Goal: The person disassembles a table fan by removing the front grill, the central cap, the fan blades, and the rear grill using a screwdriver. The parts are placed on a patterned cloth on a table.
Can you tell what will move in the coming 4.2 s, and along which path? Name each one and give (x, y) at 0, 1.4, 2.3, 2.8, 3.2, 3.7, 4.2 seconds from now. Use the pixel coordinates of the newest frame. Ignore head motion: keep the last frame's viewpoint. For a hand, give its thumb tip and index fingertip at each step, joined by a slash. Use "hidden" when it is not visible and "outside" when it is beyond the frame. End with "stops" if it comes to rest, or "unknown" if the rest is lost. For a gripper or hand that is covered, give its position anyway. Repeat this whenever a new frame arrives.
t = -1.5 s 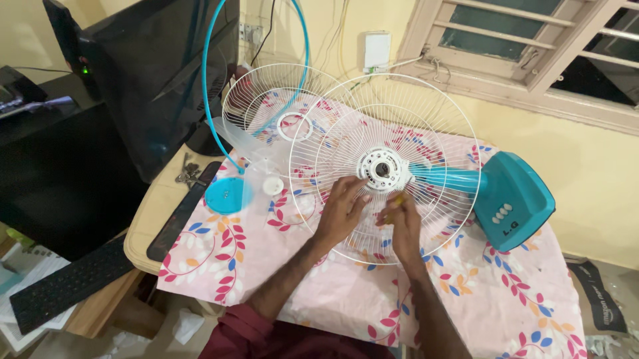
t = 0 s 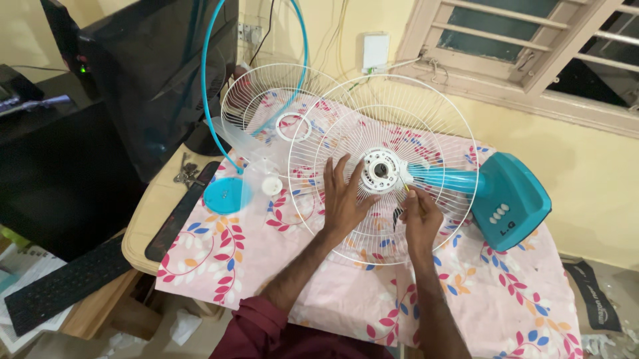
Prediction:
yellow-handled screwdriver: (408, 190) (396, 179) (398, 181) (392, 178) (398, 175) (399, 175) (401, 181)
left hand: (380, 198)/(361, 162) (369, 181)/(383, 156) (372, 181)/(382, 155) (367, 176)/(385, 156) (381, 185)/(372, 159) (383, 184)/(372, 158) (372, 179)/(387, 157)
right hand: (411, 193)/(409, 187) (385, 183)/(393, 164) (379, 188)/(395, 165) (373, 183)/(392, 164) (389, 183)/(385, 156) (384, 183)/(388, 156) (378, 186)/(396, 163)

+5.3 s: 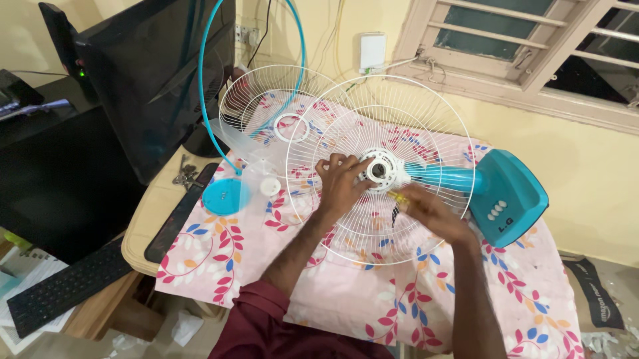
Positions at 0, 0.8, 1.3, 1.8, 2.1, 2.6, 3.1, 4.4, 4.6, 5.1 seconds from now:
yellow-handled screwdriver: (397, 197) (358, 255) (360, 249) stops
left hand: (378, 186)/(373, 159) (375, 186)/(372, 159) (374, 183)/(373, 158) (366, 180)/(377, 156) (367, 181)/(372, 158) (379, 181)/(367, 164) (361, 182)/(375, 156) stops
right hand: (399, 209)/(388, 195) (363, 260)/(363, 252) (398, 198)/(399, 190) (370, 187)/(388, 164) (378, 185)/(385, 159) (387, 182)/(380, 155) (369, 182)/(391, 164) (372, 183)/(389, 161) (378, 184)/(384, 158) (367, 185)/(393, 164)

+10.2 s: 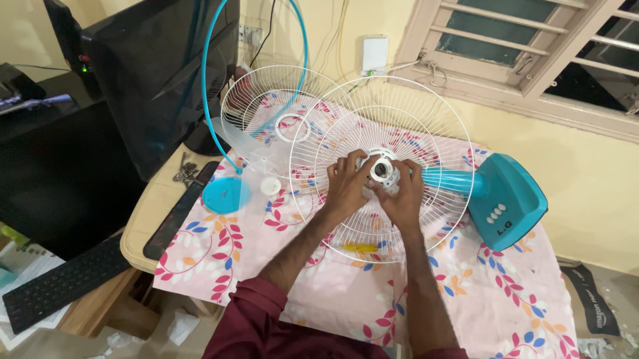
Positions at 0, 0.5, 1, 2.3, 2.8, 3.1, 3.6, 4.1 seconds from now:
left hand: (364, 194)/(377, 157) (359, 189)/(370, 158) (360, 194)/(371, 163) (358, 186)/(369, 168) (360, 188)/(372, 164) (358, 186)/(368, 175) (360, 190)/(371, 164) (361, 194)/(373, 156)
right hand: (370, 185)/(390, 162) (380, 186)/(392, 162) (383, 184)/(395, 167) (374, 191)/(391, 156) (378, 195)/(388, 160) (383, 192)/(398, 160) stops

